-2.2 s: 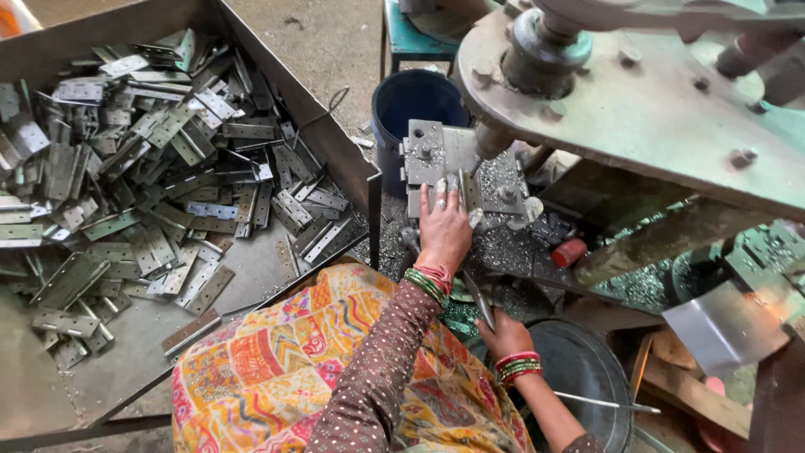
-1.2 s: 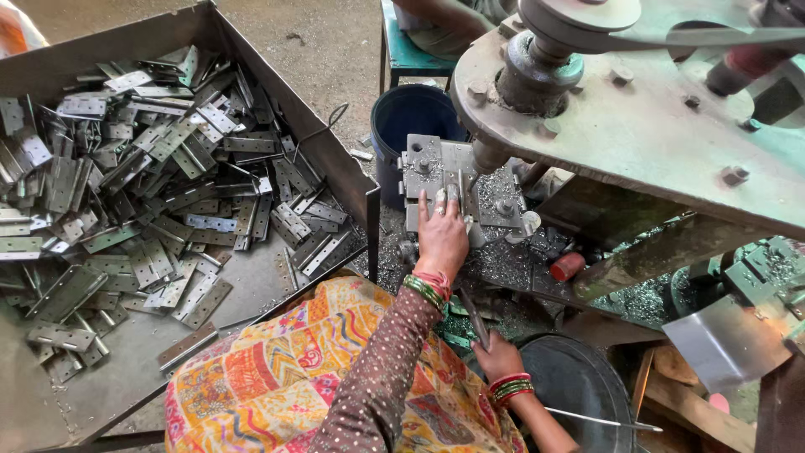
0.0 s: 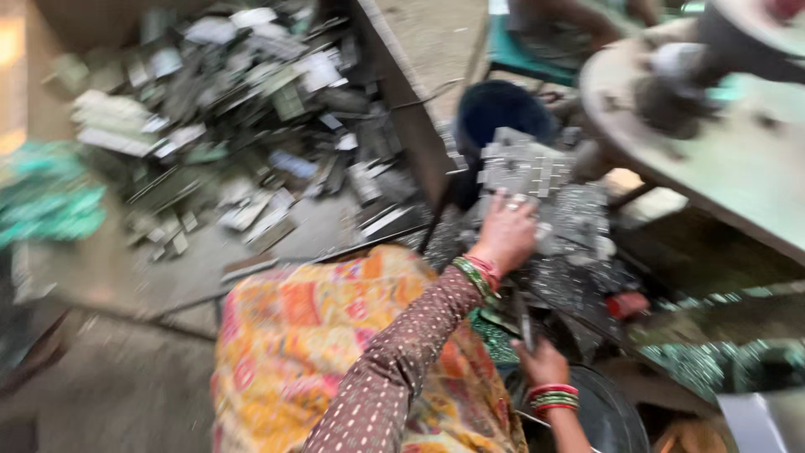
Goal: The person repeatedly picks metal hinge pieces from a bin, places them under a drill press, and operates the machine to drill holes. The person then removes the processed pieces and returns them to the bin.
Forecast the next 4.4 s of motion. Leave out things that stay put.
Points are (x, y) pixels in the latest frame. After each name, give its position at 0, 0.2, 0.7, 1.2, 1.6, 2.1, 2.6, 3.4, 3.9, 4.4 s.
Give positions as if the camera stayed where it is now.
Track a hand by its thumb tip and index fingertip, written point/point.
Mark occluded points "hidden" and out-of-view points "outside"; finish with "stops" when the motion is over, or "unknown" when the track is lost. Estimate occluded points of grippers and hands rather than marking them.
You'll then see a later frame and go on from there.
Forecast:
metal drill press lever: (523, 321) (536, 322) (525, 320) (527, 313) (530, 312) (538, 309) (536, 312) (520, 319) (534, 310) (534, 306)
steel hinge: (535, 174) (547, 173) (547, 173) (541, 175) (555, 163) (554, 170) (550, 170) (550, 169) (540, 171) (540, 171)
steel hinge: (268, 228) (268, 228) (268, 228) (268, 228) (268, 228) (268, 228) (268, 228) (268, 228) (268, 228) (298, 225)
left hand: (536, 232)/(531, 228) (507, 252)/(511, 237) (433, 245)/(430, 228) (536, 218)/(532, 199) (539, 207)/(536, 202) (540, 208)/(529, 214) (547, 207)/(536, 203) (539, 209)/(539, 206) (289, 232)/(265, 217) (295, 221)/(293, 207)
right hand: (512, 344)/(532, 356) (522, 339)/(543, 346) (515, 340)/(530, 344) (519, 338)/(542, 342) (521, 335)/(535, 337) (528, 333)/(553, 339) (525, 334)/(552, 342) (514, 339)/(530, 341) (525, 331)/(546, 341) (523, 324)/(542, 334)

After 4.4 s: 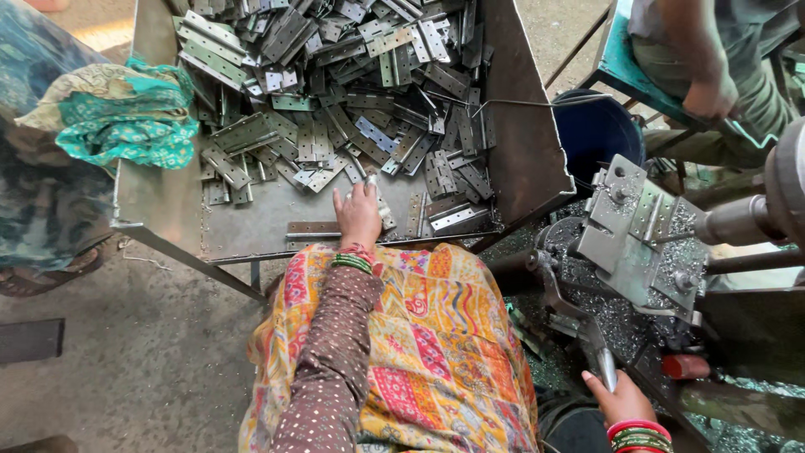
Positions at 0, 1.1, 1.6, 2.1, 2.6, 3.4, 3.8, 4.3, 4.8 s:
metal drill press lever: (601, 356) (598, 350) (594, 354) (606, 359) (590, 358) (570, 363) (574, 359) (581, 362) (582, 356)
steel hinge: (652, 215) (652, 215) (652, 215) (652, 215) (664, 209) (661, 209) (666, 193) hidden hidden
steel hinge: (379, 210) (375, 230) (620, 238) (647, 285) (658, 259) (653, 260) (661, 245) (662, 239) (663, 234)
left hand: (368, 202)/(370, 187) (365, 224)/(371, 217) (596, 263)/(616, 247) (637, 326)/(631, 284) (642, 283)/(644, 261) (631, 291)/(631, 270) (648, 271)/(642, 255) (646, 266)/(640, 250) (638, 269)/(629, 259)
right hand: (586, 372)/(601, 386) (583, 366)/(601, 379) (579, 373)/(597, 387) (586, 374)/(615, 383) (578, 379)/(597, 389) (554, 382)/(567, 384) (565, 374)/(578, 382) (570, 378)/(588, 392) (567, 376)/(584, 388)

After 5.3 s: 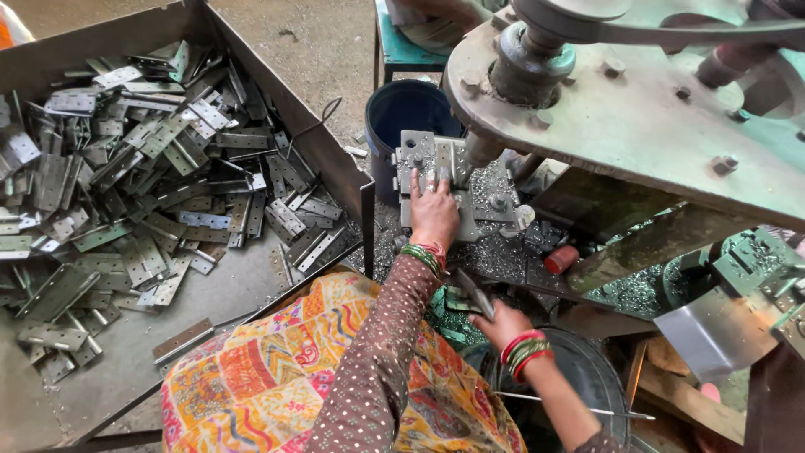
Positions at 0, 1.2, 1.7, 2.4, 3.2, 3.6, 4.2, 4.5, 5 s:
steel hinge: (450, 165) (461, 217) (458, 228) (441, 206) (453, 200) (456, 198) (454, 183) (451, 174) (450, 159)
left hand: (451, 206)/(450, 207) (464, 258)/(460, 240) (443, 219)/(434, 209) (437, 210)/(427, 187) (454, 224)/(446, 210) (454, 224)/(450, 218) (459, 213)/(448, 214) (455, 216)/(449, 215) (450, 216)/(450, 210)
right hand: (473, 323)/(493, 322) (480, 304)/(496, 298) (476, 312)/(491, 306) (477, 311)/(491, 302) (471, 331)/(486, 330) (473, 331)/(495, 322) (478, 327)/(498, 322) (467, 336)/(483, 328) (470, 334)/(486, 327)

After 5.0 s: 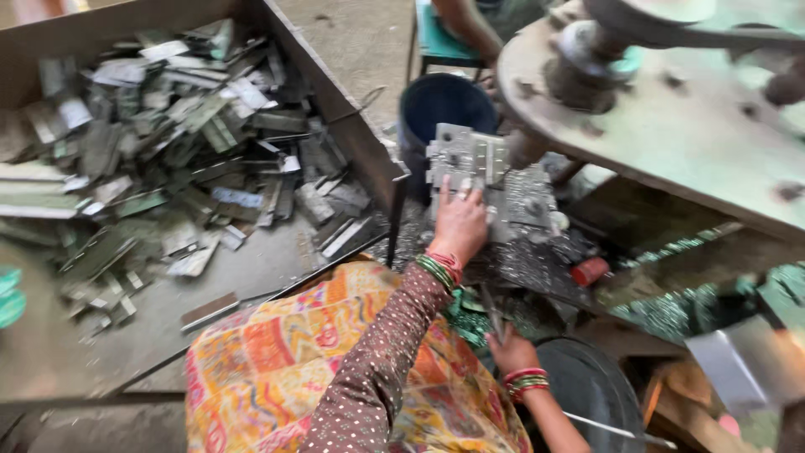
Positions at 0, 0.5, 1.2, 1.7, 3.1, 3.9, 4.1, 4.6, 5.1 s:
steel hinge: (489, 159) (490, 172) (490, 172) (490, 172) (495, 161) (498, 141) hidden hidden hidden
steel hinge: (314, 204) (311, 197) (320, 220) (481, 221) (493, 206) (493, 188) (493, 183) (494, 168) (500, 249)
left hand: (486, 217)/(485, 211) (342, 208)/(310, 185) (306, 233)/(283, 218) (484, 240)/(472, 213) (490, 236)/(486, 221) (489, 216)/(484, 208) (489, 222)/(484, 217) (489, 210)/(486, 207) (497, 268)/(495, 257)
right hand: (486, 337)/(503, 333) (493, 334)/(512, 336) (491, 332)/(516, 331) (493, 329)/(519, 329) (491, 334)/(510, 334) (489, 340)/(506, 340) (487, 341)/(503, 339) (487, 340)/(502, 344) (496, 323)/(515, 324)

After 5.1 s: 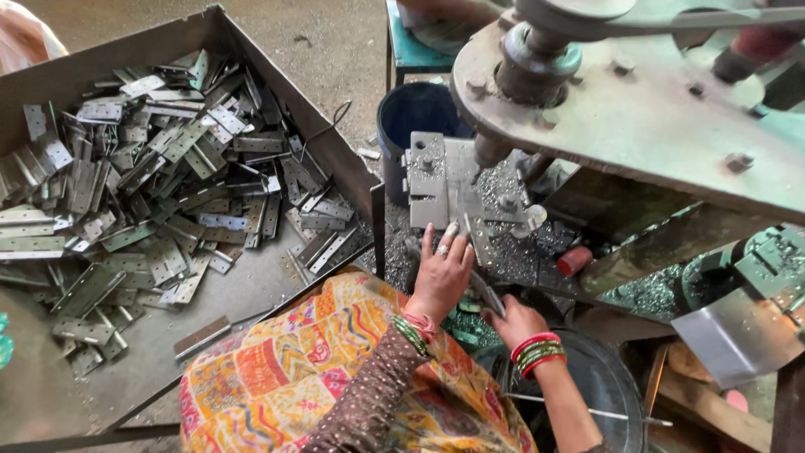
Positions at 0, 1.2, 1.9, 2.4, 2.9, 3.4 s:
steel hinge: (473, 239) (470, 208) (465, 201) (466, 193) (462, 175) (459, 161)
left hand: (472, 258)/(469, 248) (477, 239)/(463, 213) (469, 223)/(461, 205) (467, 226)/(462, 222) (463, 217)/(457, 211) (457, 221)/(458, 215)
right hand: (483, 313)/(503, 312) (484, 320)/(506, 318) (485, 326)/(504, 324) (484, 332)/(505, 328) (482, 334)/(501, 332) (482, 339)/(496, 341)

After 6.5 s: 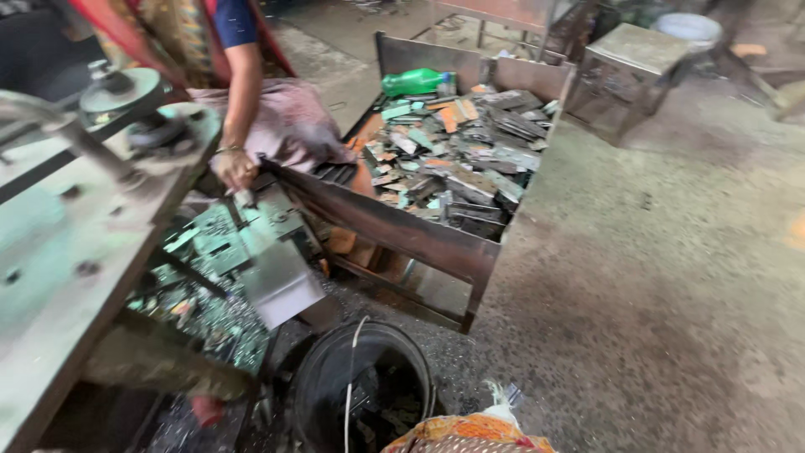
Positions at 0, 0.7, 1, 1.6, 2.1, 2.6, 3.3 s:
left hand: (239, 419)/(217, 425) outside outside outside outside outside outside

